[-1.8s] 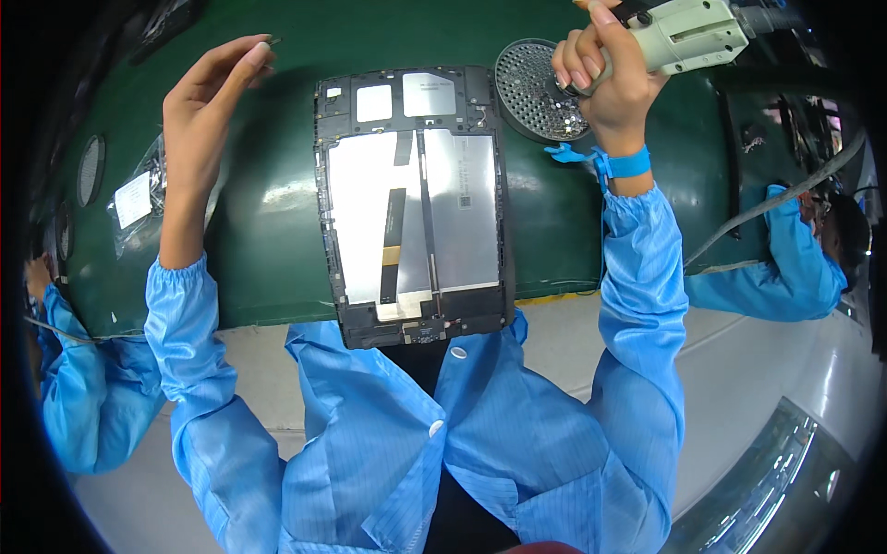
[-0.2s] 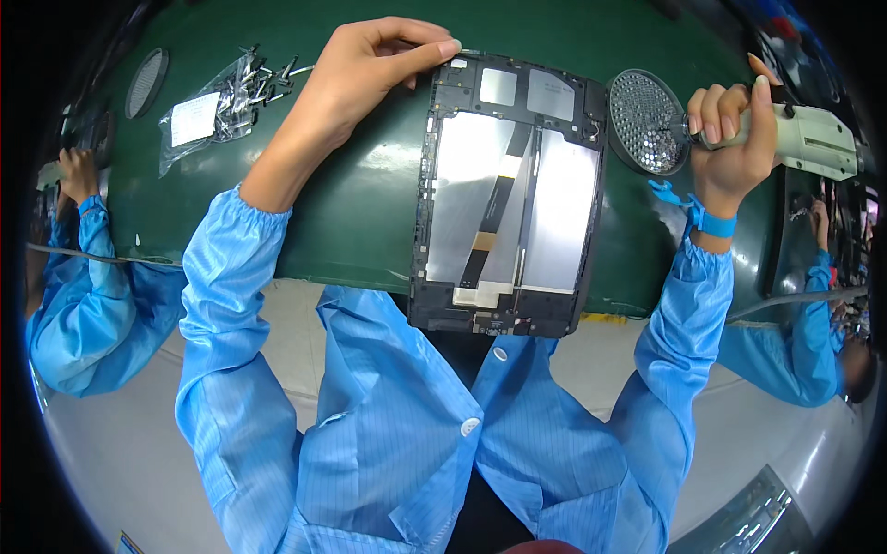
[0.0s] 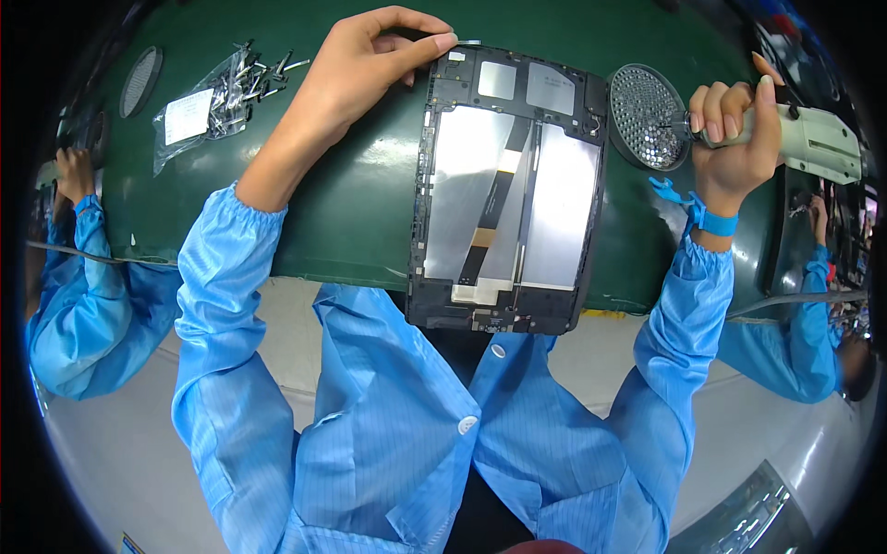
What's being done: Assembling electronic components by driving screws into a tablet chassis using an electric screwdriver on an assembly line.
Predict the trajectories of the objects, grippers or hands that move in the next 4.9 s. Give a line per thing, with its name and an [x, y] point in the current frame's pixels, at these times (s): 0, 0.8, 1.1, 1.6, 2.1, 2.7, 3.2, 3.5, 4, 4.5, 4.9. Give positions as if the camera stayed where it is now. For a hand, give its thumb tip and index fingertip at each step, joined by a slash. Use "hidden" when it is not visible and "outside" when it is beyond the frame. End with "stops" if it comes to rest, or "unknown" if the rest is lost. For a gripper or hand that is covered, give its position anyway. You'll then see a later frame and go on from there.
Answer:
pale green electric screwdriver: [796, 138] outside outside outside outside outside [793, 46] [806, 103] [807, 152] [797, 142] [791, 141]
open black tablet chassis: [509, 191] [509, 214] [494, 216] [497, 215] [505, 223] [490, 234] [473, 92] outside outside outside outside
small metal component: [467, 42] [468, 67] [456, 68] [468, 66] [465, 62] [418, 12] outside hidden hidden hidden hidden
left hand: [447, 29]/[452, 42] [453, 68]/[470, 69] [448, 69]/[462, 71] [455, 61]/[470, 78] [460, 61]/[464, 85] [445, 146]/[432, 73] [481, 223]/[455, 123] [401, 1]/outside outside outside outside
right hand: [772, 90]/[745, 47] outside outside outside outside outside outside [759, 52]/[747, 33] [767, 98]/[762, 80] [748, 92]/[745, 74] [739, 93]/[741, 76]

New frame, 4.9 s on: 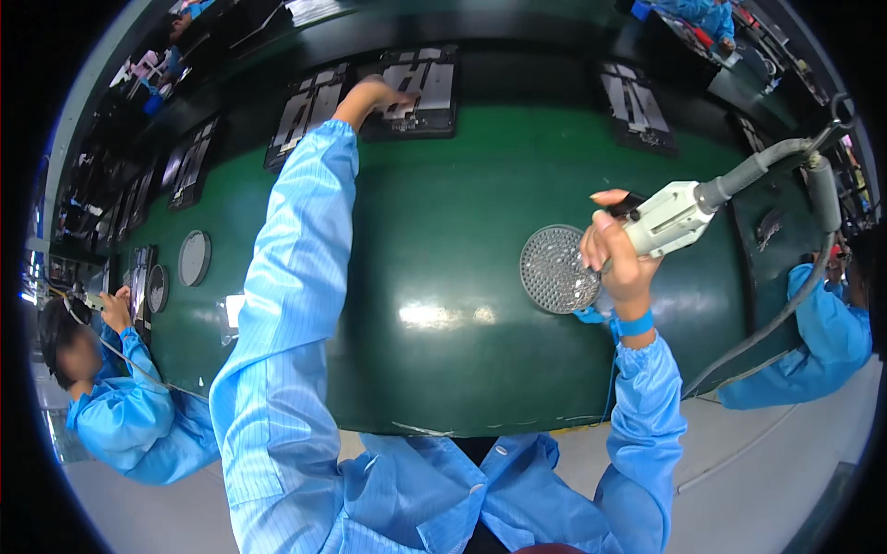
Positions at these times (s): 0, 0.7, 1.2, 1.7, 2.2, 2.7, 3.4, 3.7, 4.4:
pale green electric screwdriver: [663, 223] [668, 213] [664, 212] [662, 215] [666, 216] [668, 235] [658, 245] stops
open black tablet chassis: [414, 91] [411, 275] [449, 364] [449, 364] [449, 364] [449, 364] [449, 364] [449, 364] [460, 380]
small metal component: hidden hidden [313, 274] [365, 258] [413, 254] [404, 260] [405, 259] [408, 260] [414, 284]
left hand: [425, 98]/[385, 92] [390, 285]/[381, 266] [307, 278]/[296, 279] [346, 265]/[349, 254] [396, 260]/[402, 249] [393, 263]/[394, 250] [392, 262]/[397, 254] [396, 265]/[399, 256] [402, 289]/[406, 281]
right hand: [600, 216]/[599, 197] [611, 204]/[605, 182] [606, 209]/[598, 180] [604, 212]/[595, 185] [612, 213]/[596, 185] [612, 230]/[593, 210] [604, 243]/[585, 219] [604, 240]/[586, 224] [612, 226]/[578, 196]

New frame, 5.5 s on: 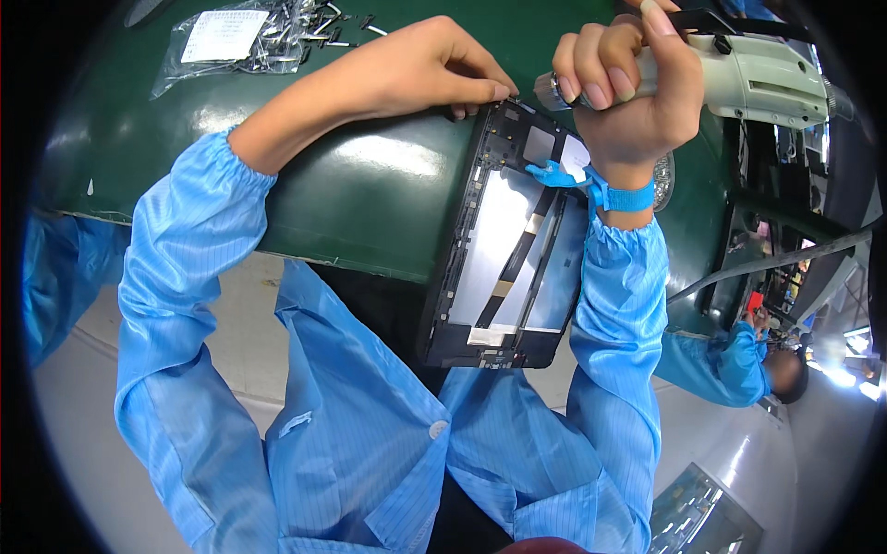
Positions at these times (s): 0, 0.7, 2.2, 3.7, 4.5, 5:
pale green electric screwdriver: [735, 76] [703, 59] [618, 59] [541, 96] [531, 68] [592, 34]
open black tablet chassis: [516, 242] [507, 240] [513, 241] [532, 256] [537, 230] [543, 254]
left hand: [509, 93]/[507, 94] [512, 88]/[514, 88] [497, 85]/[490, 96] [477, 68]/[474, 65] [454, 62]/[460, 58] [361, 76]/[369, 23]
right hand: [712, 54]/[704, 24] [632, 7]/outside [759, 83]/outside outside outside outside

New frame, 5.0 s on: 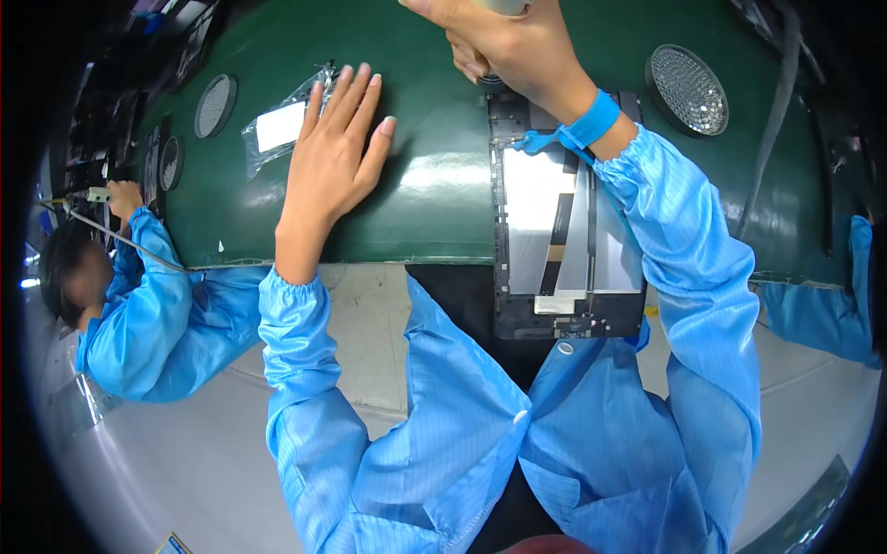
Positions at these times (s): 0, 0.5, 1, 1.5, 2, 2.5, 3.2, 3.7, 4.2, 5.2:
pale green electric screwdriver: [502, 11] [747, 2] [796, 52] [810, 83] [771, 57] [787, 51] [788, 49] [792, 50] [793, 50] [770, 34]
open black tablet chassis: [568, 217] [559, 153] [579, 10] outside outside outside hidden hidden hidden hidden
open black tablet chassis: hidden hidden outside outside outside outside [561, 145] stops
small metal component: hidden hidden hidden hidden hidden hidden hidden [419, 15] [485, 35] [477, 39]
left hand: [391, 124]/[378, 84] [567, 289]/[549, 199] [526, 101]/[521, 25] outside outside outside [331, 57]/[301, 85] [409, 20]/[408, 17] [473, 34]/[469, 28] [462, 42]/[461, 40]
right hand: outside outside [748, 24]/[740, 15] [769, 53]/[761, 38] [733, 34]/[712, 14] [734, 20]/[724, 7] [740, 23]/[725, 13] [744, 25]/[725, 14] [748, 28]/[723, 12] [722, 9]/[706, 4]

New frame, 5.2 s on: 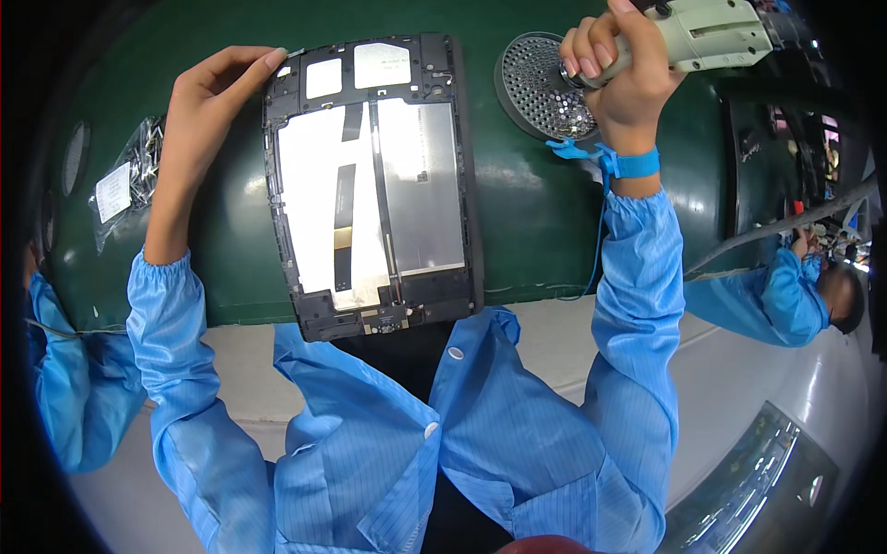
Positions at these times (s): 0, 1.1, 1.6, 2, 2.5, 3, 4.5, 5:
pale green electric screwdriver: [693, 35] [677, 18] outside outside outside outside outside outside
open black tablet chassis: [371, 187] [365, 189] [403, 227] [404, 239] [386, 248] stops
small metal component: [294, 54] [288, 57] [332, 95] [342, 89] [323, 96] [322, 100] [318, 99] [322, 92]
left hand: [273, 64]/[279, 56] [272, 63]/[281, 58] [303, 95]/[322, 86] [321, 93]/[342, 78] [305, 97]/[326, 93] [303, 97]/[327, 96] [301, 95]/[325, 95] [311, 88]/[329, 92]
right hand: outside outside outside outside outside outside outside outside/[256, 14]

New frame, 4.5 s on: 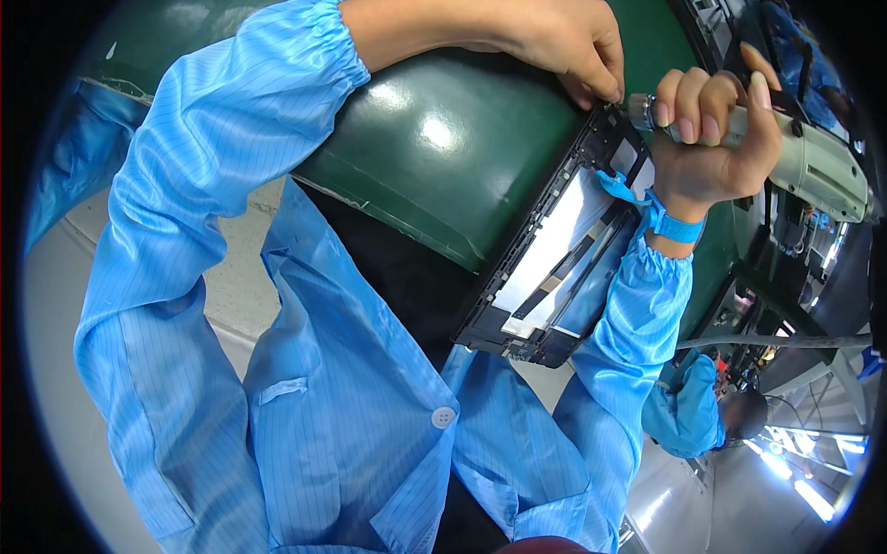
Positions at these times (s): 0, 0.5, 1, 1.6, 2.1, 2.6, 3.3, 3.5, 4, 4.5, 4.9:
pale green electric screwdriver: [794, 155] [794, 135] [794, 129] [774, 113] [789, 263] [775, 274] [756, 283] [757, 280] [769, 277] stops
open black tablet chassis: [568, 242] [574, 242] [573, 245] [595, 256] [665, 151] [719, 118] [722, 25] stops
open black tablet chassis: hidden hidden hidden hidden outside outside outside outside outside [556, 137] [556, 137]
left hand: [627, 98]/[612, 101] [630, 99]/[610, 99] [629, 96]/[613, 99] [484, 355]/[541, 271] [504, 178]/[589, 95] [627, 100]/[680, 64] unknown
right hand: [774, 105]/[731, 44] [759, 59]/[728, 91] [770, 56]/[737, 70] [723, 43]/[715, 36] [778, 221]/[777, 209] [765, 237]/[763, 225] [750, 250]/[752, 239] [750, 244]/[752, 231] [757, 238]/[760, 224] stops

